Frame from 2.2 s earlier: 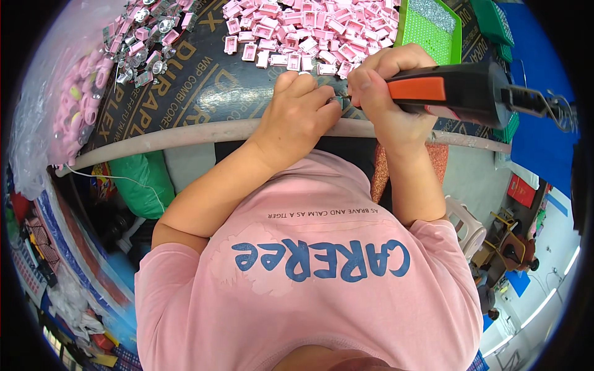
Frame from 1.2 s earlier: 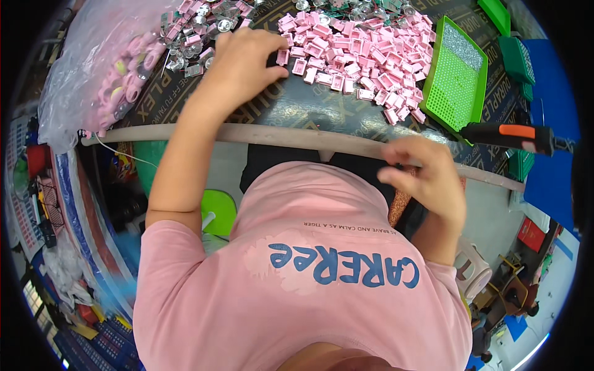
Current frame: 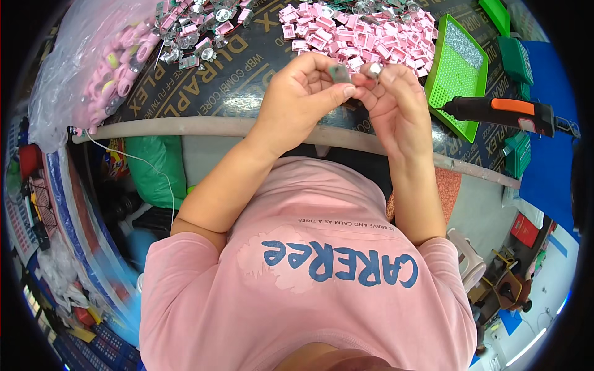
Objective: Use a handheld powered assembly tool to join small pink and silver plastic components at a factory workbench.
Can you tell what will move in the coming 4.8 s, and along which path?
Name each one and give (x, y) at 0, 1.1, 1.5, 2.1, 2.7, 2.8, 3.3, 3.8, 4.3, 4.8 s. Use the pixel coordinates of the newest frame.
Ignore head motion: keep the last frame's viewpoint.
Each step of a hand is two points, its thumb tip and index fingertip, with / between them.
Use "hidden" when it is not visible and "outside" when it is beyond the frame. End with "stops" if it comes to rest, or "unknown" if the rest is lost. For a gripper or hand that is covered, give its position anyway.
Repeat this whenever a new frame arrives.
black and orange electric screwdriver: (499, 112) (499, 112) (499, 112) (507, 117) (511, 105) (511, 104) (513, 125) (472, 89) stops
green circuit board with wired silver reflector: (341, 73) (347, 105) (352, 98) (369, 112) (375, 114) stops
left hand: (347, 88)/(341, 71) (340, 116)/(351, 87) (340, 119)/(351, 105) (356, 122)/(364, 117) (361, 125)/(372, 118) (361, 125)/(372, 118) (362, 126)/(371, 119) stops
right hand: (388, 72)/(387, 69) (355, 115)/(358, 101) (356, 116)/(359, 104) (504, 116)/(492, 94) (494, 78)/(495, 85) (494, 79)/(496, 86) (506, 101)/(500, 104) (433, 74)/(439, 79) (427, 72)/(437, 80) (422, 74)/(436, 81)

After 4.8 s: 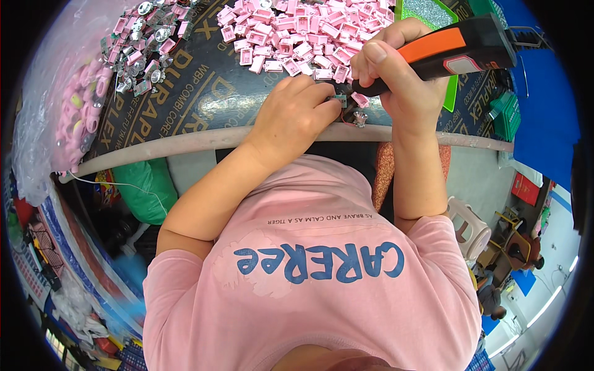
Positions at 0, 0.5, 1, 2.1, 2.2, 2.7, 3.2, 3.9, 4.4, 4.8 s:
black and orange electric screwdriver: (436, 56) (433, 54) (429, 70) (496, 84) (495, 83) (476, 106) (436, 86) (437, 94) (456, 106) (456, 116)
green circuit board with wired silver reflector: (340, 99) (339, 99) (339, 98) (325, 104) (317, 105) (328, 103) (332, 103) (333, 102) (321, 115) (326, 107)
left hand: (328, 116)/(333, 108) (329, 117)/(333, 109) (332, 116)/(334, 110) (314, 110)/(327, 98) (310, 118)/(318, 100) (320, 117)/(327, 106) (325, 120)/(327, 110) (326, 120)/(325, 112) (336, 119)/(336, 107) (334, 118)/(334, 109)
right hand: (372, 47)/(391, 52) (365, 48)/(382, 54) (344, 69)/(369, 69) (475, 57)/(479, 64) (474, 57)/(478, 63) (452, 86)/(455, 82) (348, 73)/(385, 67) (349, 85)/(384, 75) (430, 87)/(438, 88) (415, 106)/(416, 93)

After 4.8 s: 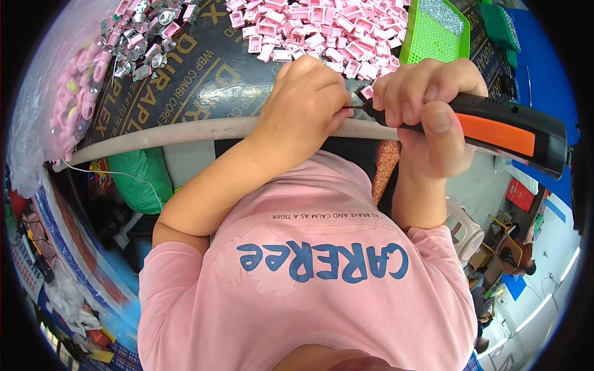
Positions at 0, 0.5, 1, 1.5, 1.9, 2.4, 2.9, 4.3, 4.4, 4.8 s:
black and orange electric screwdriver: (471, 124) (460, 83) (448, 66) (443, 63) (441, 81) (481, 100) (488, 80) stops
green circuit board with wired silver reflector: (335, 102) (342, 93) (341, 94) (340, 93) (342, 92) (256, 53) hidden hidden hidden hidden
green circuit board with wired silver reflector: hidden hidden hidden hidden hidden hidden hidden (302, 15) (300, 23) (320, 88)
left hand: (342, 114)/(343, 104) (333, 109)/(338, 96) (330, 107)/(338, 95) (332, 107)/(335, 99) (330, 109)/(332, 103) (249, 55)/(246, 48) (257, 57)/(263, 31) (310, 34)/(283, 3) (312, 38)/(289, 7) (311, 98)/(317, 57)
right hand: (437, 111)/(436, 98) (408, 57)/(417, 66) (394, 47)/(405, 49) (389, 45)/(402, 48) (353, 64)/(378, 63) (440, 98)/(459, 70) (357, 144)/(363, 113) (361, 3)/outside (361, 12)/outside (328, 107)/(328, 84)

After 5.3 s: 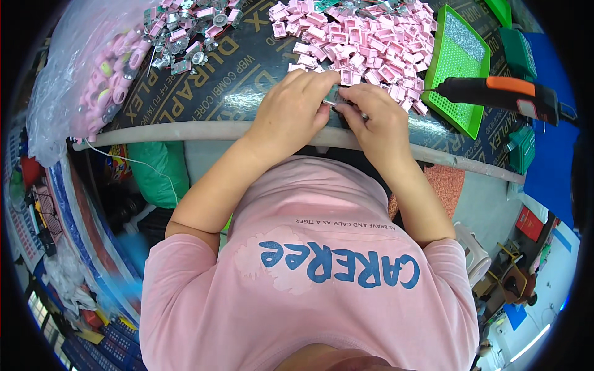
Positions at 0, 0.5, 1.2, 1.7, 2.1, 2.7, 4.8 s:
black and orange electric screwdriver: (499, 95) (499, 95) (499, 95) (499, 95) (499, 95) (529, 135) (465, 99)
green circuit board with wired silver reflector: (333, 99) (331, 102) (329, 102) (335, 106) (333, 103) (369, 110) (373, 111)
left hand: (325, 106)/(336, 79) (325, 109)/(336, 81) (322, 115)/(328, 97) (322, 114)/(330, 100) (326, 118)/(332, 110) (352, 121)/(364, 114) (360, 128)/(362, 122)
right hand: (342, 106)/(344, 95) (342, 111)/(342, 97) (340, 113)/(337, 100) (341, 112)/(339, 101) (463, 131)/(501, 144) (516, 107)/(518, 112) (399, 81)/(432, 76)

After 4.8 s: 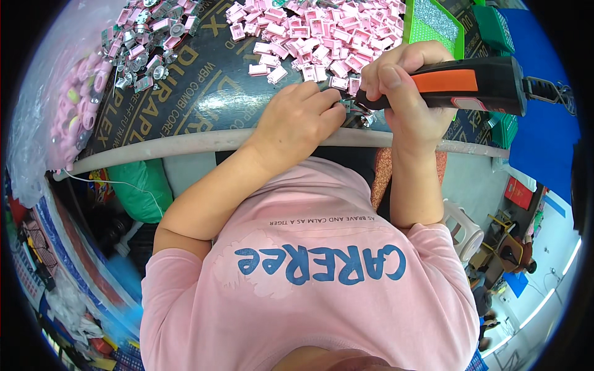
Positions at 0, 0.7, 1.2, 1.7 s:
black and orange electric screwdriver: (442, 86) (467, 107) (499, 104) (503, 111)
green circuit board with wired silver reflector: (344, 104) (343, 106) (337, 114) (335, 111)
left hand: (333, 123)/(334, 116) (327, 119)/(335, 108) (312, 126)/(322, 117) (322, 121)/(332, 107)
right hand: (367, 72)/(403, 62) (394, 100)/(431, 80) (485, 75)/(486, 82) (492, 82)/(493, 87)

